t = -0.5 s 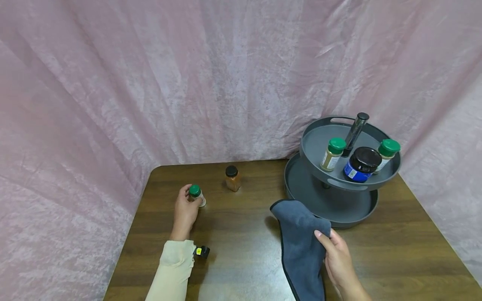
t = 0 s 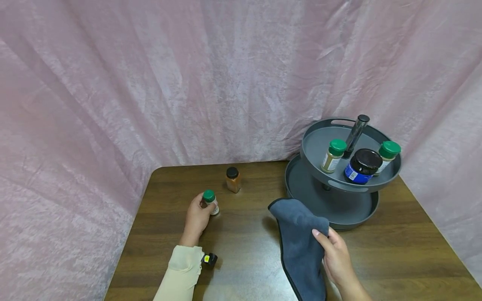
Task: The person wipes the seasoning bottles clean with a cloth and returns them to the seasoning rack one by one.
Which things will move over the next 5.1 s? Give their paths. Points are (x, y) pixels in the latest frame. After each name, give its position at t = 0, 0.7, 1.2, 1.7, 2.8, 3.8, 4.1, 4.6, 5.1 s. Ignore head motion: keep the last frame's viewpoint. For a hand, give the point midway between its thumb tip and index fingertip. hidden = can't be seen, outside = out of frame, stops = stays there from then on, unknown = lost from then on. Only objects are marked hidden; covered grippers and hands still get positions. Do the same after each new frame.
green-capped white spice bottle: (212, 202) (237, 211) (259, 226) (259, 228) (258, 230) (259, 234) (257, 232) (260, 235) (258, 238)
dark gray cloth: (300, 242) (293, 236) (282, 232) (277, 226) (274, 223) stops
left hand: (211, 197) (239, 208) (260, 223) (262, 225) (264, 226) (264, 230) (263, 226) (267, 230) (262, 228)
right hand: (308, 225) (294, 218) (277, 227) (272, 238) (269, 231) stops

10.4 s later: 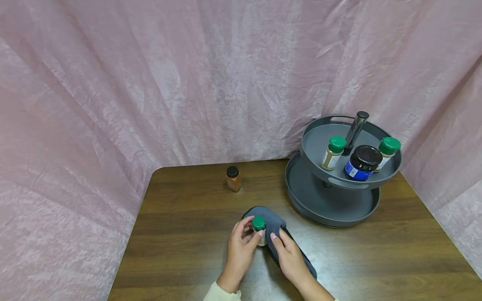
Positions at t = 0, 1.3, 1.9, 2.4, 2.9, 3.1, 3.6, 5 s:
green-capped white spice bottle: (260, 231) (261, 230) (258, 225) (261, 224) (256, 221) stops
dark gray cloth: (273, 225) (274, 224) (278, 241) (276, 242) (274, 239) (276, 239) (275, 240) (278, 242)
left hand: (257, 223) (256, 220) (248, 216) (252, 221) (251, 220) (249, 220) (248, 220) (246, 217)
right hand: (267, 227) (269, 225) (278, 222) (276, 224) (275, 227) (278, 226) stops

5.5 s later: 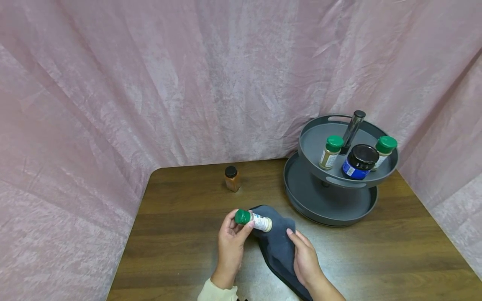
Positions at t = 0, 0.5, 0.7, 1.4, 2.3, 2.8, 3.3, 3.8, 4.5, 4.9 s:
green-capped white spice bottle: (254, 220) (250, 215) (246, 209) (254, 176) (277, 149) (294, 137) (308, 134) (313, 141) stops
dark gray cloth: (279, 242) (284, 240) (291, 235) stops
left hand: (246, 216) (242, 210) (239, 204) (248, 172) (272, 144) (290, 132) (306, 130) (312, 134) stops
right hand: (280, 226) (287, 226) (296, 223) (293, 238) (289, 247) (291, 246) stops

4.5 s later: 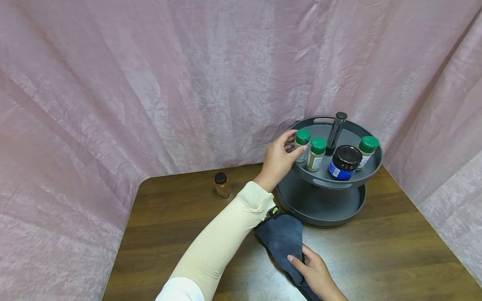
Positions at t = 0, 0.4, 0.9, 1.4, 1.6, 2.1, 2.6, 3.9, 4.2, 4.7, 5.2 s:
black-capped brown spice bottle: (222, 186) (222, 186) (222, 186) (222, 186) (222, 186) (222, 184) (221, 182) (227, 188) (230, 198) (240, 213) (248, 226)
dark gray cloth: (283, 241) (283, 240) (283, 240) (283, 241) (286, 242) (290, 243) (290, 242) (291, 244) (289, 242) (283, 238) (275, 235)
left hand: (299, 139) (299, 138) (279, 136) (255, 144) (245, 149) (229, 161) (221, 172) (229, 187) (234, 196) (243, 212) (251, 226)
right hand: (284, 249) (284, 248) (284, 248) (287, 248) (288, 246) (294, 242) (294, 238) (297, 229) (295, 227) (286, 225) (275, 228)

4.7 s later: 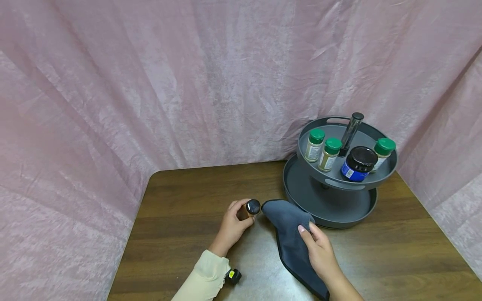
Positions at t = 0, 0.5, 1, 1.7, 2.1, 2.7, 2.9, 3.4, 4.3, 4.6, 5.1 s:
black-capped brown spice bottle: (249, 210) (257, 223) (262, 229) (264, 232) (262, 233) (264, 230) (263, 230) (264, 233) (262, 230) (264, 230) (263, 234)
dark gray cloth: (291, 237) (284, 233) (280, 225) (274, 216) (271, 211) (277, 217) (277, 217) (268, 212) (279, 217) (277, 217) (269, 213)
left hand: (251, 209) (260, 223) (265, 227) (267, 230) (268, 229) (266, 226) (267, 227) (269, 230) (265, 224) (266, 227) (268, 231)
right hand: (295, 224) (284, 226) (276, 229) (272, 223) (269, 226) (274, 227) (273, 225) (270, 221) (274, 229) (275, 223) (269, 225)

